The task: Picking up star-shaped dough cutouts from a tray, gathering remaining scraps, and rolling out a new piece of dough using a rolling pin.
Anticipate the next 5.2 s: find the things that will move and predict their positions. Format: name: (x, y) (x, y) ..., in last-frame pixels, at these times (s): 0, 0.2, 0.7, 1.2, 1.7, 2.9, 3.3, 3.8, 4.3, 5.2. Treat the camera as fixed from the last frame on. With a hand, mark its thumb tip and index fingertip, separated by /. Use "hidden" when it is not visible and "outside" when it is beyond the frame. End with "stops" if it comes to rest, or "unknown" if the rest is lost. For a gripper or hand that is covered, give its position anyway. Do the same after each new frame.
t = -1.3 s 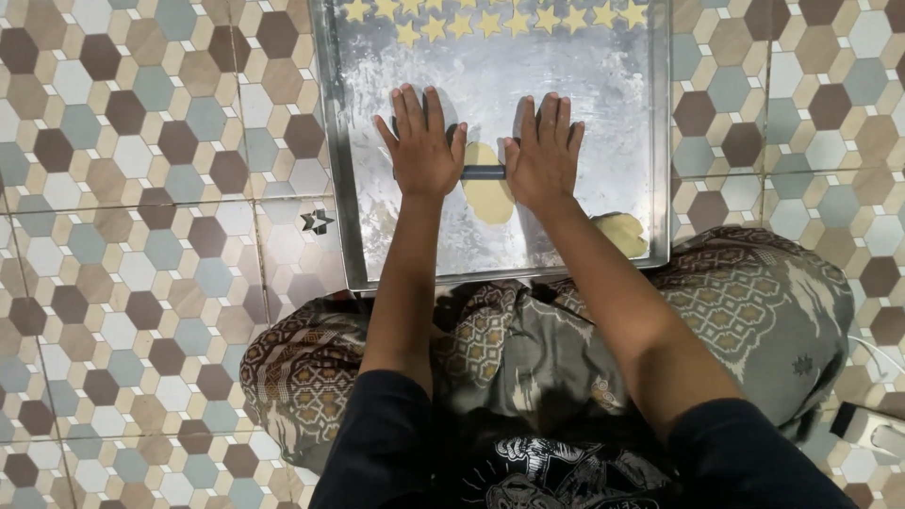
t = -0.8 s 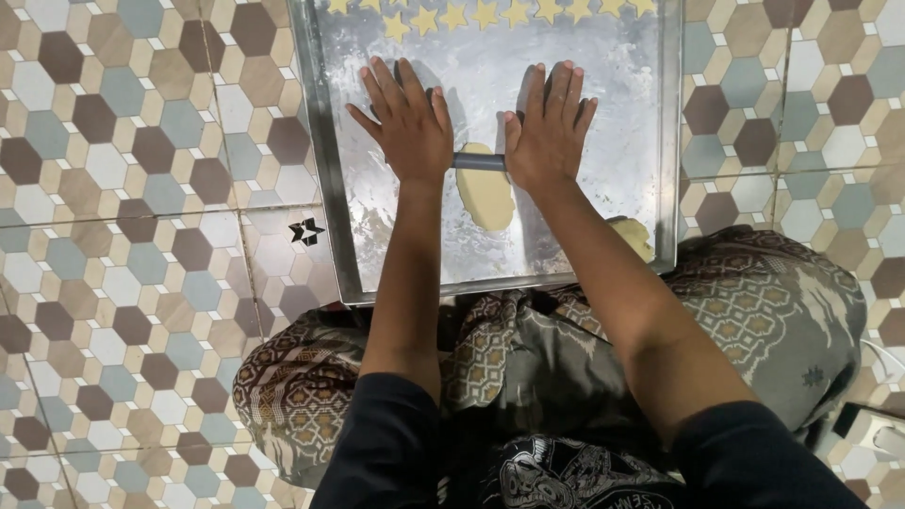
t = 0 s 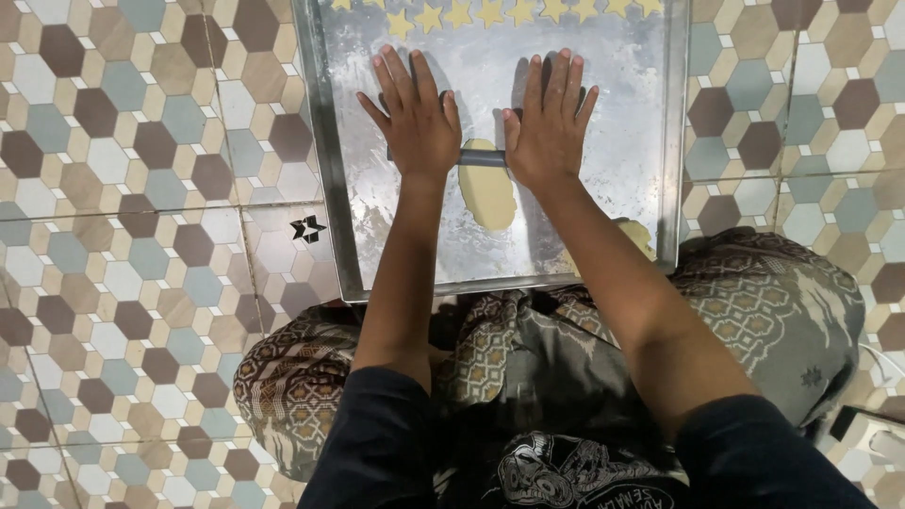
dark gray rolling pin: (482, 157) (481, 169) (476, 199) (478, 215) (476, 222) (473, 231) (472, 234) (465, 247) (466, 232) (465, 198)
left hand: (449, 93)/(415, 56) (447, 119)/(421, 80) (450, 183)/(436, 144) (466, 237)/(442, 187) (469, 255)/(437, 204) (466, 257)/(434, 207) (464, 272)/(432, 217) (429, 262)/(416, 225) (406, 222)/(409, 218) (480, 157)/(463, 113)
right hand: (508, 110)/(540, 61) (505, 133)/(535, 83) (493, 197)/(516, 149) (490, 246)/(515, 191) (484, 266)/(513, 209) (490, 254)/(512, 203) (484, 267)/(509, 215) (510, 259)/(522, 228) (510, 257)/(516, 237) (488, 249)/(507, 243)

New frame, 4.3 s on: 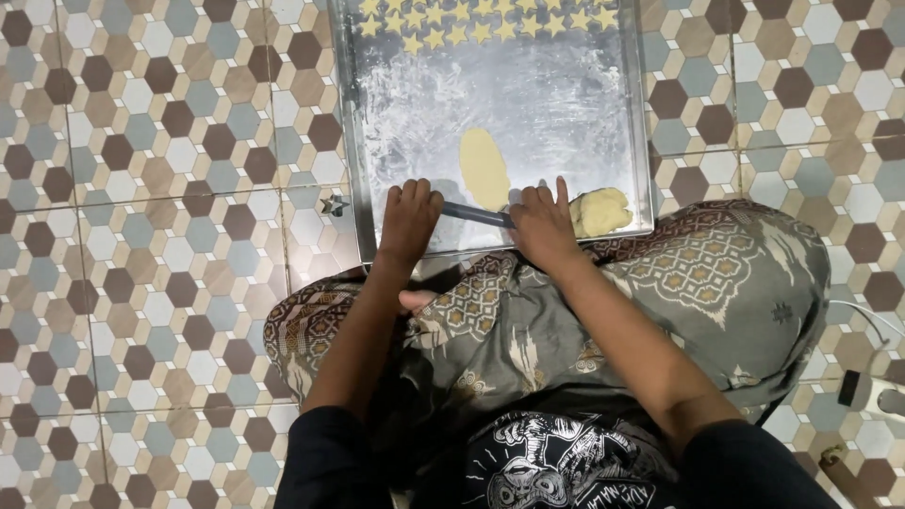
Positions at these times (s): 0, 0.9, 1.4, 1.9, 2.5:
dark gray rolling pin: (475, 213) (474, 189) (483, 183) (487, 178) (499, 171)
left hand: (426, 208)/(428, 203) (486, 157)/(471, 123) (491, 155)/(485, 120) (508, 147)/(499, 115) (545, 145)/(536, 107)
right hand: (513, 233)/(517, 217) (494, 229)/(511, 225) (498, 229)/(513, 231) (513, 236)/(521, 237) (510, 236)/(526, 240)

